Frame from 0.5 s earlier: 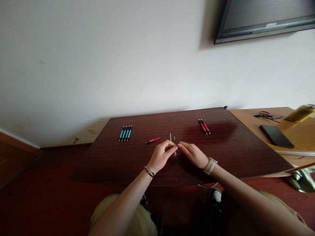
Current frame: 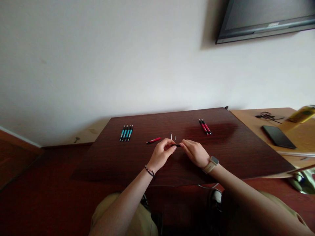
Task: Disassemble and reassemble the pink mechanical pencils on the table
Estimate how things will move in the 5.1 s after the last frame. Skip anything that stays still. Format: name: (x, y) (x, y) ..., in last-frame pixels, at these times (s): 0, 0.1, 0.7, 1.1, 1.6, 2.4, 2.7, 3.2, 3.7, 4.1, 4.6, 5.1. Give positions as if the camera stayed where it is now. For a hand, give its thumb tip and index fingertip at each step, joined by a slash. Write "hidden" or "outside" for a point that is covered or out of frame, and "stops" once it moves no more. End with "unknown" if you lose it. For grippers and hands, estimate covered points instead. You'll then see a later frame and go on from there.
black pen grip section: (177, 145) (177, 146) (173, 145) (173, 144) (173, 142) (172, 140) (174, 140) (178, 138) stops
small metal pen tip: hidden hidden (179, 144) (185, 137) (185, 136) hidden hidden hidden hidden hidden hidden (185, 137)
left hand: (178, 146)/(176, 145) (175, 143)/(174, 150) (169, 139)/(169, 152) (170, 139)/(169, 151) (170, 139)/(171, 149) (172, 140)/(172, 143) (175, 142)/(175, 145) (177, 144)/(178, 148) (177, 144)/(179, 148) (176, 144)/(178, 148) (170, 144)/(171, 146) (147, 145)/(147, 141)
right hand: (181, 145)/(184, 151) (181, 145)/(184, 151) (180, 145)/(180, 148) (186, 139)/(184, 137) (187, 138)/(185, 135) (177, 144)/(177, 135) (174, 147)/(173, 131) (181, 142)/(181, 124) (181, 142)/(180, 125) (181, 142)/(180, 126) (183, 145)/(184, 127) (193, 148)/(194, 131)

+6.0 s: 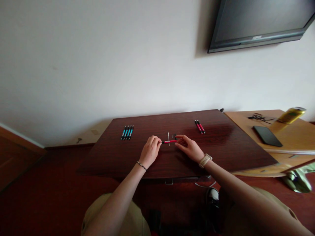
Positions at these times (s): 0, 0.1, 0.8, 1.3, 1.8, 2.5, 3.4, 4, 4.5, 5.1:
pink pen barrel: (169, 142) (170, 144) (165, 143) (164, 142) (155, 137) (153, 138) hidden hidden (155, 135) (165, 135)
left hand: (160, 143)/(161, 144) (163, 145)/(164, 145) (157, 140)/(157, 142) (156, 140)/(156, 140) (151, 141)/(151, 140) (151, 144)/(152, 144) (164, 136)/(165, 138) (164, 137)/(164, 138) (155, 136)/(154, 135) (166, 136)/(166, 136)
right hand: (177, 145)/(176, 139) (175, 143)/(174, 144) (174, 148)/(171, 145) (173, 148)/(171, 144) (174, 149)/(169, 145) (174, 149)/(171, 145) (177, 144)/(175, 143) (176, 146)/(173, 146) (176, 147)/(173, 146) (177, 142)/(176, 136)

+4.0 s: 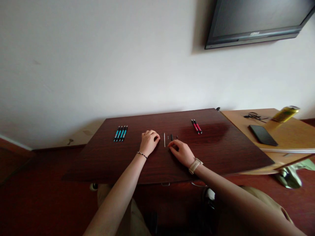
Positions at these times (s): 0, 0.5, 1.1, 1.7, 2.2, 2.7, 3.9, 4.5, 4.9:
pink pen barrel: hidden (150, 137) (160, 137) (165, 143) (169, 137) (170, 139) (171, 139) (170, 138) (168, 138)
left hand: (159, 138)/(159, 139) (150, 137)/(149, 136) (161, 138)/(161, 137) (167, 144)/(167, 142) (162, 138)/(162, 136) (164, 141)/(164, 139) (165, 143)/(166, 141) (163, 139)/(163, 144) (159, 135)/(157, 144)
right hand: (172, 148)/(169, 148) (172, 148)/(169, 148) (173, 144)/(172, 137) (172, 144)/(171, 143) (176, 139)/(176, 140) (177, 138)/(177, 137) (178, 139)/(178, 138) (178, 138)/(178, 138) (176, 140)/(178, 139)

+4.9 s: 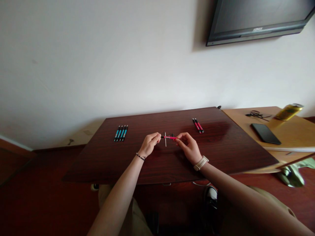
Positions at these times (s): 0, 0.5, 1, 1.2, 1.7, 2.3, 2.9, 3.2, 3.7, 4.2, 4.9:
small dark pen end cap: hidden hidden hidden hidden hidden hidden hidden (161, 137) (152, 130) hidden hidden
left hand: (160, 134)/(158, 143) (160, 134)/(157, 144) (162, 136)/(162, 141) (161, 135)/(160, 143) (162, 136)/(160, 141) (161, 134)/(155, 143) (162, 136)/(160, 141) (161, 135)/(158, 142) (154, 130)/(153, 137) (148, 138)/(150, 137) (151, 136)/(154, 133)
right hand: (177, 140)/(179, 139) (176, 140)/(174, 136) (175, 141)/(174, 140) stops

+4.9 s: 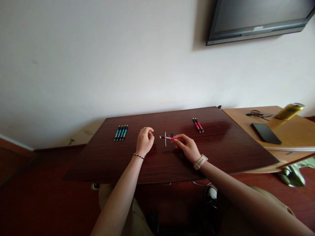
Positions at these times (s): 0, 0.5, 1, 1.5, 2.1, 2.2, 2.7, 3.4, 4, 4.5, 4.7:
pink pen barrel: (168, 138) (168, 138) (167, 137) (158, 129) (154, 136) stops
left hand: (151, 135)/(154, 133) (163, 137)/(164, 136) (160, 135)/(162, 134) (152, 130)/(153, 129) (154, 141)/(155, 140) (154, 143)/(155, 141) (148, 141)/(151, 133) (145, 138)/(147, 134) (155, 141)/(156, 135) (150, 137)/(150, 133) (144, 137)/(146, 135)

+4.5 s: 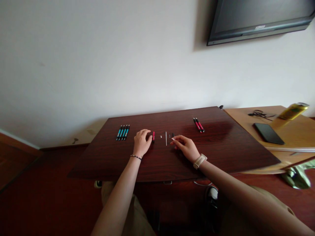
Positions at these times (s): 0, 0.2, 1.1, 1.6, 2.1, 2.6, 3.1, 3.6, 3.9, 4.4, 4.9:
white pen click mechanism: (173, 139) (173, 139) (173, 139) (173, 139) (173, 139) (172, 139) (171, 141) (168, 145) (167, 147) hidden hidden
left hand: (150, 137)/(151, 133) (146, 136)/(147, 134) (145, 137)/(148, 136) (147, 137)/(149, 137) (147, 137)/(148, 138) (147, 138)/(149, 136) (159, 142)/(161, 141) (167, 146)/(168, 146) (167, 146)/(167, 147) (154, 135)/(155, 136) (156, 137)/(157, 138)
right hand: (174, 141)/(173, 140) (174, 141)/(173, 140) (174, 140)/(173, 140) (174, 141)/(173, 140) (174, 141)/(172, 140) (174, 141)/(173, 141) (171, 142)/(170, 143) (168, 148)/(168, 151) stops

